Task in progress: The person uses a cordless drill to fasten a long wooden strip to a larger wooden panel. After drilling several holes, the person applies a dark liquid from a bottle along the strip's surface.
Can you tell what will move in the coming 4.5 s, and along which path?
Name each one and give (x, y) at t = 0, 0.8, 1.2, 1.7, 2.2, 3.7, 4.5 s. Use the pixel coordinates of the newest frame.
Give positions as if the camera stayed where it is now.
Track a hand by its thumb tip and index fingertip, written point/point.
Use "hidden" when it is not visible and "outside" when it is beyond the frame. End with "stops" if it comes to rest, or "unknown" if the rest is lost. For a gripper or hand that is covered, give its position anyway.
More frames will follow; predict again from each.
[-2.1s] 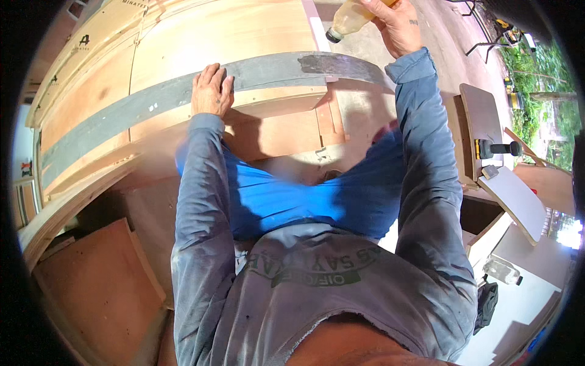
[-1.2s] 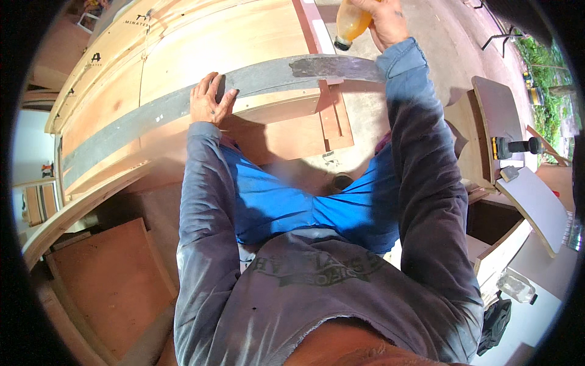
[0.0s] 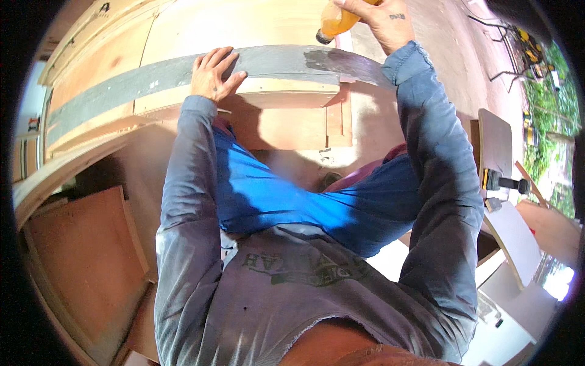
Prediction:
plastic bottle of amber liquid: (340, 16) (312, 33) (317, 32) (321, 32) (319, 30) (317, 49) (292, 48)
right hand: (338, 1)/outside (304, 21)/(316, 3) (305, 35)/(311, 11) (308, 30)/(312, 8) (306, 28)/(313, 13) (309, 44)/(313, 19) (280, 38)/(288, 10)

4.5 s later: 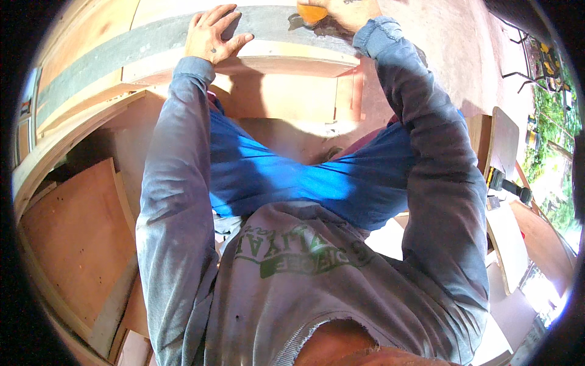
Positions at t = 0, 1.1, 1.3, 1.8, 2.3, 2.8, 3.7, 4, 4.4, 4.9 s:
plastic bottle of amber liquid: (313, 10) (314, 14) (290, 6) outside (275, 2) outside (455, 32) (427, 10) (395, 14) outside
long gray laminate strip: (245, 24) (245, 25) (244, 26) (248, 23) (247, 25) (240, 21) (257, 24) (265, 26) (245, 25) (227, 25)
left hand: (248, 37)/(238, 13) (246, 39)/(235, 14) (248, 38)/(240, 9) (247, 37)/(239, 8) (245, 34)/(242, 7) (232, 28)/(235, 4) (213, 48)/(207, 4) (234, 45)/outside (191, 50)/(200, 9) (188, 46)/(195, 10)
right hand: outside outside outside outside outside (244, 1)/outside (475, 41)/(478, 30) (438, 14)/outside (379, 11)/outside outside

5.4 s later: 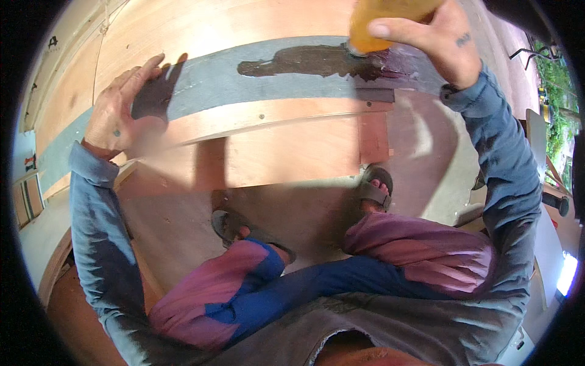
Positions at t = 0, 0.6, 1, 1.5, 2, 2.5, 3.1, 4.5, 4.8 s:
plastic bottle of amber liquid: (384, 16) (338, 11) (159, 30) (372, 30) (201, 59) (181, 75) (182, 80) (288, 54) (220, 62)
long gray laminate strip: (223, 73) (211, 75) (195, 87) (217, 77) (182, 86) (180, 92) (185, 86) (208, 76) (199, 79)
left hand: (153, 130)/(161, 56) (174, 123)/(164, 58) (174, 120)/(164, 59) (174, 130)/(157, 59) (163, 122)/(155, 67) (168, 128)/(157, 68) (166, 117)/(159, 65) (165, 123)/(157, 54) (172, 123)/(159, 60)
right hand: (368, 31)/outside (294, 30)/outside (157, 75)/(179, 25) (332, 64)/(330, 11) (168, 75)/(174, 12) (165, 97)/(153, 43) (160, 96)/(141, 54) (287, 51)/(288, 36) (216, 55)/(221, 40)

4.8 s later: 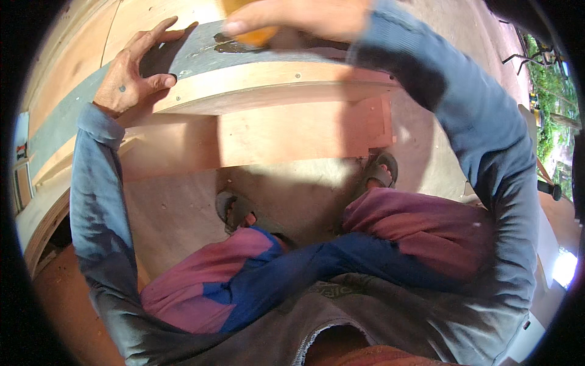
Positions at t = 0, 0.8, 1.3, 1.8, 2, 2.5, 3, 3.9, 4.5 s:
plastic bottle of amber liquid: (249, 18) outside outside outside outside outside outside outside (423, 17)
long gray laminate strip: (214, 44) (217, 43) (176, 52) (238, 32) (234, 34) (214, 42) (211, 43) (207, 45) (215, 39)
left hand: (180, 86)/(174, 22) (173, 84)/(169, 19) (133, 95)/(134, 38) (167, 71)/(174, 11) (162, 85)/(155, 22) (138, 93)/(141, 28) (146, 91)/(151, 22) (143, 90)/(156, 24) (139, 88)/(159, 21)
right hand: (247, 10)/outside outside (194, 7)/outside outside (431, 1)/outside outside outside outside (403, 20)/outside

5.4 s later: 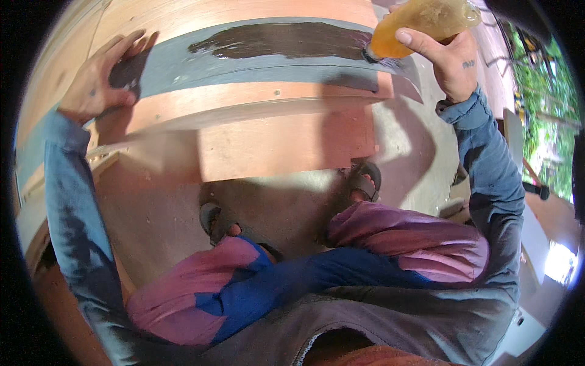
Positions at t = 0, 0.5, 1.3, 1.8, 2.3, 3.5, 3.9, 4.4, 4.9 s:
plastic bottle of amber liquid: (420, 26) (234, 28) (223, 15) (193, 31) (141, 45) outside outside (419, 113) (514, 109)
long gray laminate strip: (194, 51) (178, 57) (175, 58) (176, 59) (162, 66) (202, 57) (225, 34) (259, 35) (310, 16)
left hand: (121, 100)/(140, 32) (124, 100)/(137, 37) (134, 96)/(136, 36) (124, 97)/(131, 41) (119, 105)/(127, 49) (117, 93)/(121, 41) (112, 101)/(111, 34) (114, 102)/(114, 36) (107, 74)/(109, 30)
right hand: (390, 30)/outside (208, 34)/outside (193, 24)/outside (180, 31)/outside (123, 56)/(121, 7) outside outside (440, 120)/(419, 97) (537, 129)/(522, 90)

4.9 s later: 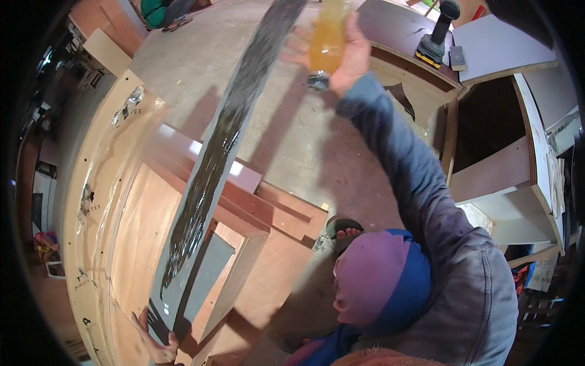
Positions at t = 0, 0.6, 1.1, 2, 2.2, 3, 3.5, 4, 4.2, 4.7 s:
plastic bottle of amber liquid: (327, 44) (379, 114) (301, 135) (189, 241) (186, 243) (190, 246) (193, 235) (186, 230) (174, 252) (169, 237)
long gray laminate strip: (197, 199) (214, 231) (201, 260) (193, 283) (190, 280) (191, 282) (193, 276) (191, 279) (191, 280) (188, 284)
left hand: (160, 334)/(136, 313) (201, 296)/(158, 267) (194, 310)/(161, 283) (197, 321)/(162, 294) (192, 325)/(156, 299) (193, 322)/(158, 297) (191, 322)/(159, 297) (192, 325)/(157, 303) (191, 322)/(158, 300) (189, 322)/(151, 297)
right hand: (355, 15)/(309, 20) (400, 97)/(372, 101) (317, 112)/(281, 121) (177, 248)/(153, 225) (178, 248)/(153, 226) (189, 255)/(157, 230) (190, 245)/(162, 218) (181, 239)/(155, 211) (173, 258)/(146, 233) (171, 241)/(142, 209)

